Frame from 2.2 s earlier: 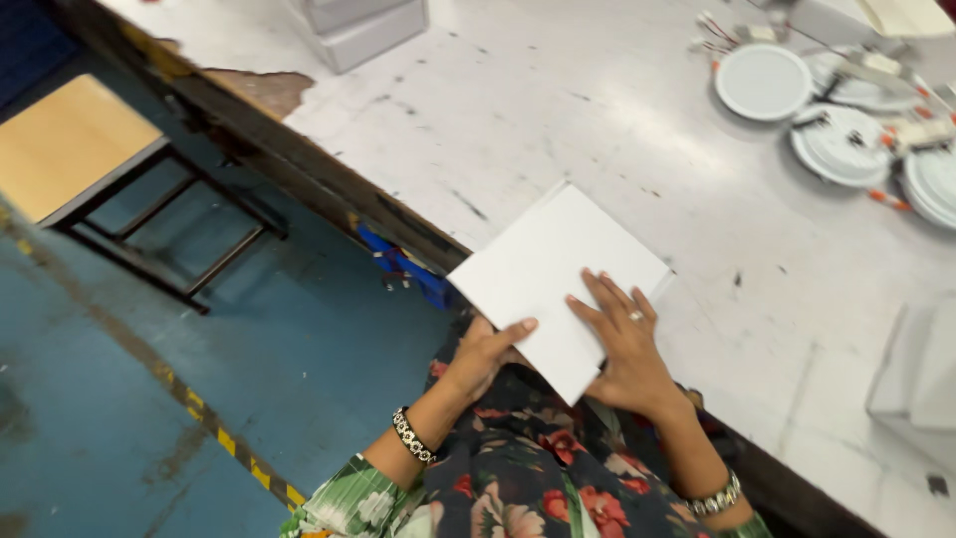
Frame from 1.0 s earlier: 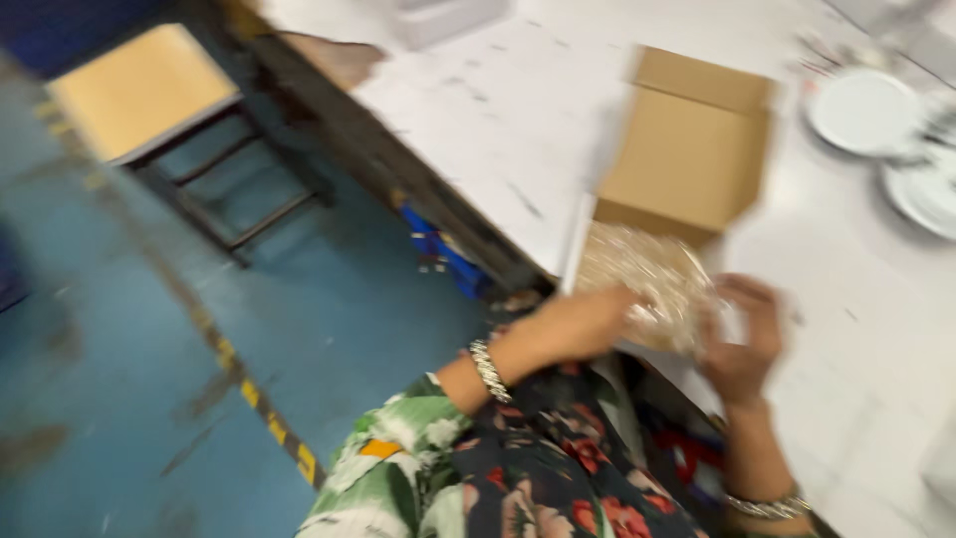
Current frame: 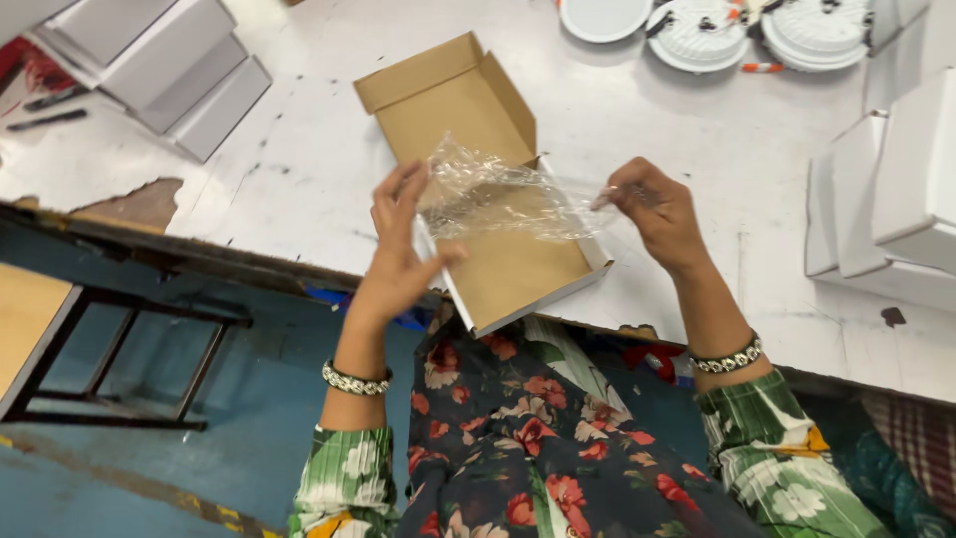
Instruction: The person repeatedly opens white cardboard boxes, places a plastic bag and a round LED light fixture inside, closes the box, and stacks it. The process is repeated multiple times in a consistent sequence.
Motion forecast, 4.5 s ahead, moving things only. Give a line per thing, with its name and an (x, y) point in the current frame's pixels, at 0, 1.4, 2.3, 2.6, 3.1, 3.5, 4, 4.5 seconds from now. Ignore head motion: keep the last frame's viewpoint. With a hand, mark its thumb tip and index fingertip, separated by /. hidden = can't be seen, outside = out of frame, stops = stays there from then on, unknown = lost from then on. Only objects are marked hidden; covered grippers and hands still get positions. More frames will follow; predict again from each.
clear plastic bag: (505, 199) (483, 199) (448, 180) (508, 160) (578, 175) (541, 198) (508, 263) (496, 254)
round white LED light: (819, 22) (790, 19) (527, 263) (573, 223) (612, 180) (522, 175) (501, 256) (491, 250)
left hand: (458, 239)/(423, 174) (469, 243)/(439, 218) (572, 213)/(586, 177) (569, 242)/(590, 212) (597, 320)/(612, 307) (541, 294)/(564, 274) (508, 273)/(505, 261) (523, 298)/(525, 275)
right hand: (611, 192)/(610, 195) (806, 38)/(863, 13) (559, 287)/(566, 254) (590, 276)/(592, 245) (636, 237)/(622, 216) (537, 225)/(539, 180) (542, 267)/(523, 258) (632, 367)/(586, 390)

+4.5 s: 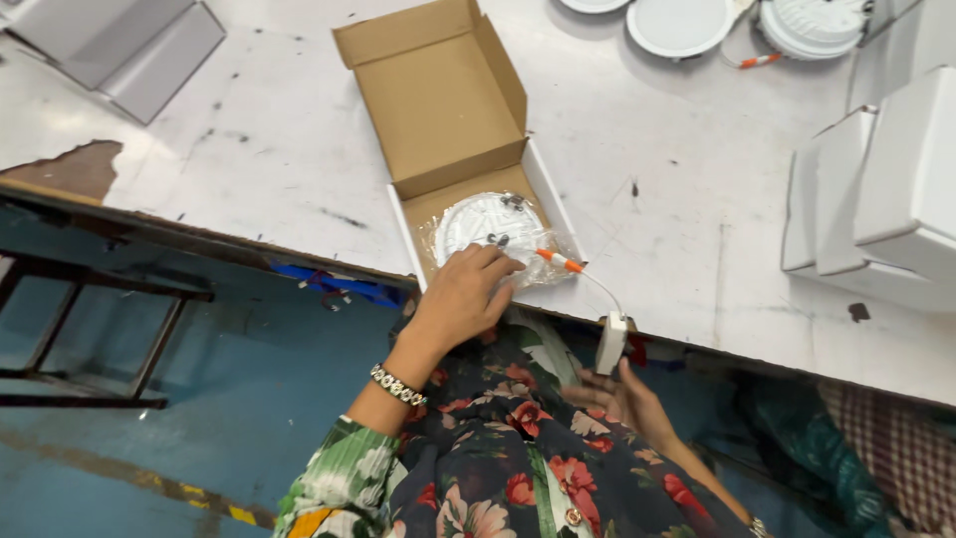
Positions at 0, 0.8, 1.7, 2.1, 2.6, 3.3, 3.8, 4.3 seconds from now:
clear plastic bag: (493, 239) (478, 237) (480, 265) (476, 250) (472, 254) (471, 271) stops
round white LED light: (488, 235) (470, 240) (472, 259) (469, 247) (465, 251) (464, 272) stops
left hand: (520, 286)/(523, 263) (518, 269)/(519, 257) (512, 308)/(514, 273) (523, 311)/(517, 264) (517, 312)/(515, 278) (418, 212)/(414, 187) (440, 243)/(428, 234) (397, 182)/(381, 163)
right hand: (624, 356)/(577, 378) (643, 162)/(666, 111) (518, 202)/(515, 174) (563, 277)/(554, 257) (547, 264)/(550, 255) (552, 239)/(554, 205) (549, 242)/(537, 226) (579, 122)/(565, 124)

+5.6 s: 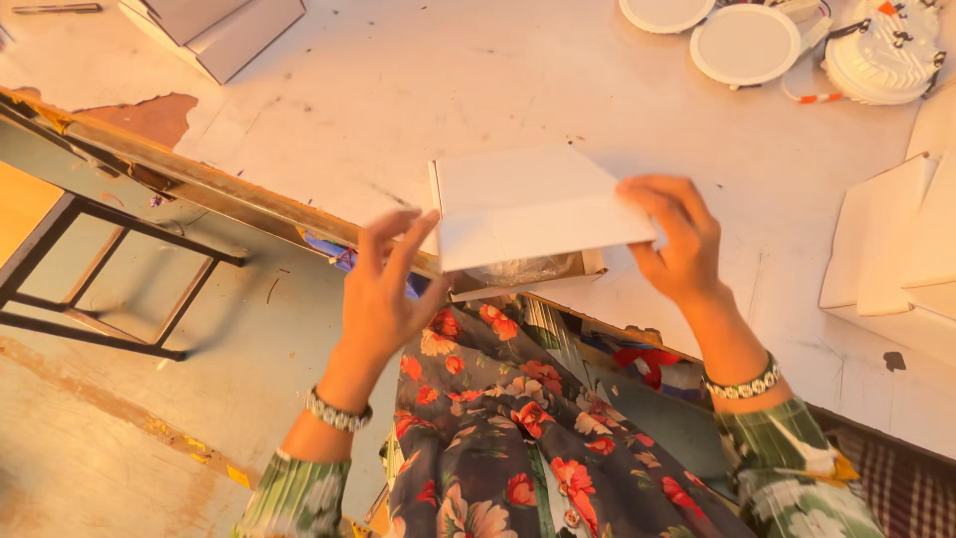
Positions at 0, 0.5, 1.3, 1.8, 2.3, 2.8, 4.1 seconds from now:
white cardboard box: (530, 217) (527, 231) (526, 232) (522, 235) (511, 231) (473, 305) hidden
left hand: (457, 265)/(437, 209) (457, 323)/(468, 290) (461, 308)/(453, 294) (465, 316)/(438, 293) (465, 316)/(448, 267) (432, 319)/(382, 291) (458, 326)/(458, 288)
right hand: (626, 216)/(619, 188) (588, 308)/(592, 280) (609, 295)/(608, 299) (596, 317)/(613, 297) (579, 305)/(582, 271) (542, 409)/(559, 361) unknown

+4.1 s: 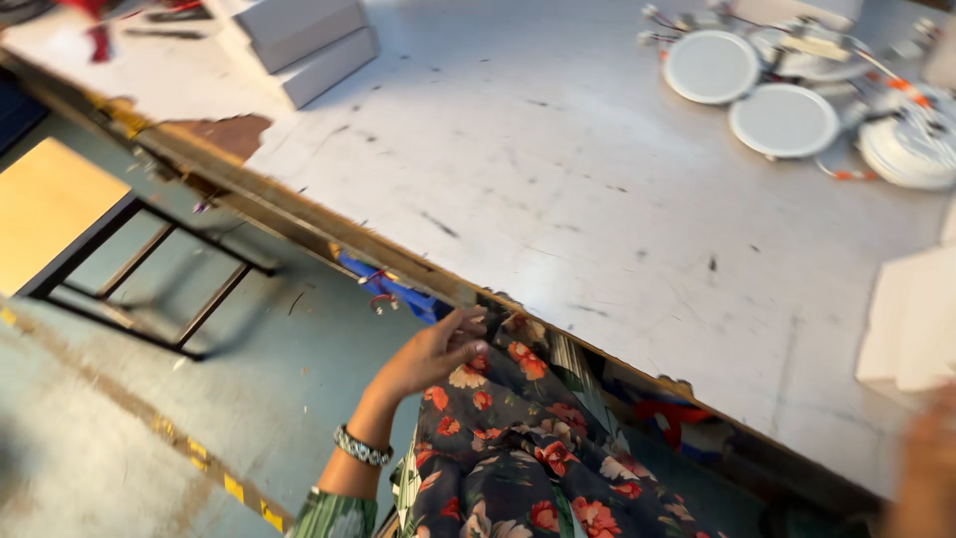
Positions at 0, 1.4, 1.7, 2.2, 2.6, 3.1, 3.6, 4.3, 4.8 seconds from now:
white cardboard box: hidden hidden hidden hidden hidden hidden outside (571, 279) (606, 277)
white cardboard box: (329, 67) (332, 73) (332, 111) (369, 161) (407, 181) stops
white cardboard box: (302, 27) (307, 26) (305, 63) (335, 115) (390, 131) stops
white cardboard box: hidden outside (280, 9) (325, 57) (391, 74) stops
white cardboard box: hidden outside outside (308, 19) (321, 46) stops
left hand: (485, 347)/(487, 310) (282, 86)/(255, 85) (273, 109)/(252, 108) (300, 181)/(288, 171) (234, 99)/(138, 39) (285, 48)/outside (289, 6)/outside (523, 310)/(506, 263) (558, 288)/(539, 237)

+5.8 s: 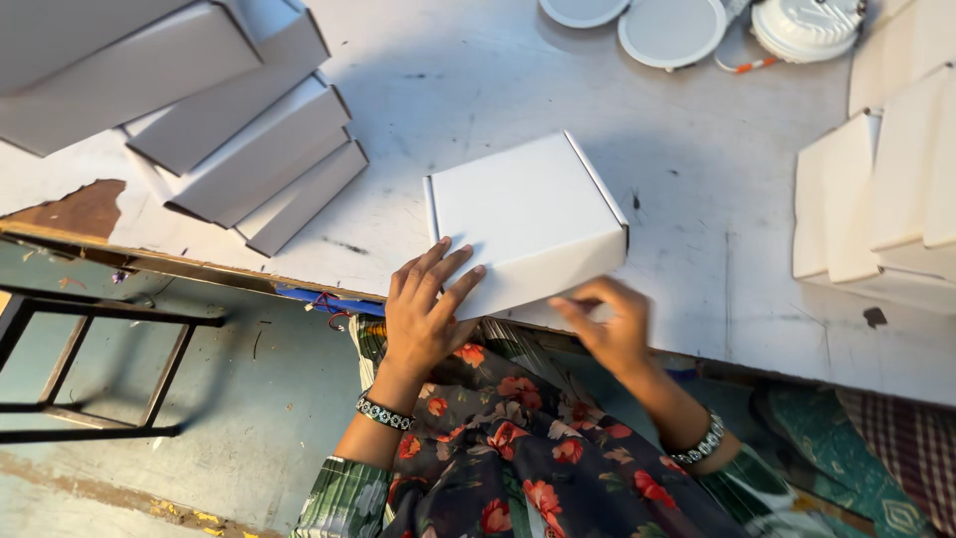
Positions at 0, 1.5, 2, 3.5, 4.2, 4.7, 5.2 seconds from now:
white cardboard box: (526, 221) (495, 197) (462, 156) stops
clear plastic bag: hidden (498, 260) (481, 246) (449, 226) (453, 210) (449, 215) (430, 214)
round white LED light: (807, 22) (807, 22) (807, 22) (807, 22) (805, 23) (714, 172) (672, 189)
round white LED light: outside outside outside outside outside (794, 42) (741, 61)
round white LED light: hidden hidden hidden (785, 34) (764, 75) (681, 208) (688, 212)
left hand: (474, 310)/(480, 269) (511, 318)/(491, 295) (468, 246)/(460, 220) (470, 275)/(476, 260) (471, 260)/(474, 249) (468, 260)/(470, 253) (449, 245)/(439, 240)
right hand: (549, 307)/(560, 305) (468, 180)/(474, 137) (494, 263)/(490, 229) (795, 22)/(780, 41) (777, 59)/(799, 81) (701, 207)/(764, 196) (620, 209)/(644, 158)

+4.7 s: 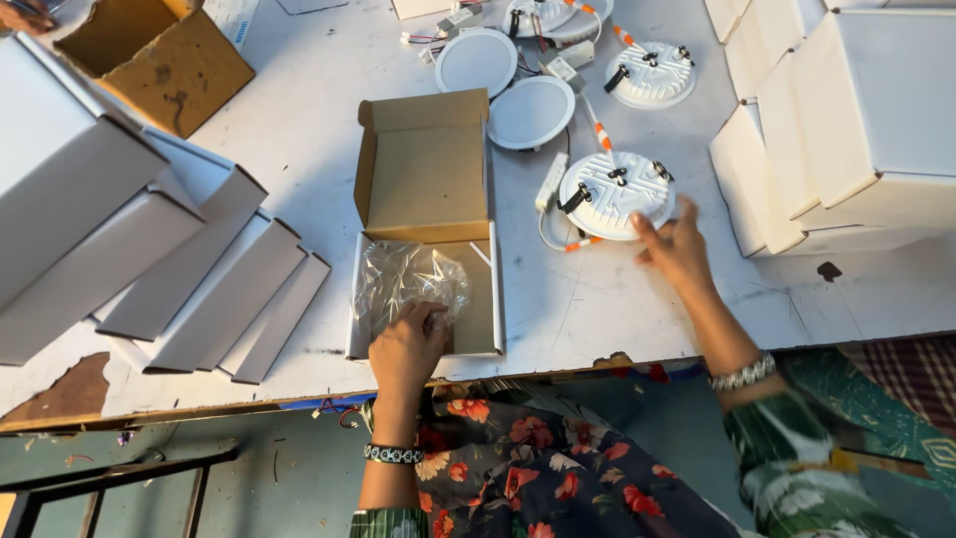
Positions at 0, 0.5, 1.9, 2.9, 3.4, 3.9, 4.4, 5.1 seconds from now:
clear plastic bag: (414, 284) (395, 289) (376, 271) (360, 293) (379, 274) (394, 281) (393, 259) (392, 268)
round white LED light: (617, 194) (602, 204) (501, 252) (470, 267) (464, 264) (449, 272) (427, 297) (423, 305)
round white LED light: (653, 75) (599, 111) stops
round white LED light: (615, 223) (620, 226) (602, 199) stops
left hand: (441, 320)/(441, 313) (420, 312)/(410, 310) (415, 272)/(407, 253) (436, 308)/(424, 288) (439, 304)/(425, 285) (466, 301)/(446, 273) (459, 311)/(449, 291) (388, 348)/(375, 332)
right hand: (631, 218)/(681, 194) (565, 237)/(569, 190) (544, 247)/(541, 219) (518, 271)/(515, 241) (509, 274)/(506, 250) (499, 274)/(496, 235) (483, 298)/(469, 254) (483, 293)/(481, 249)

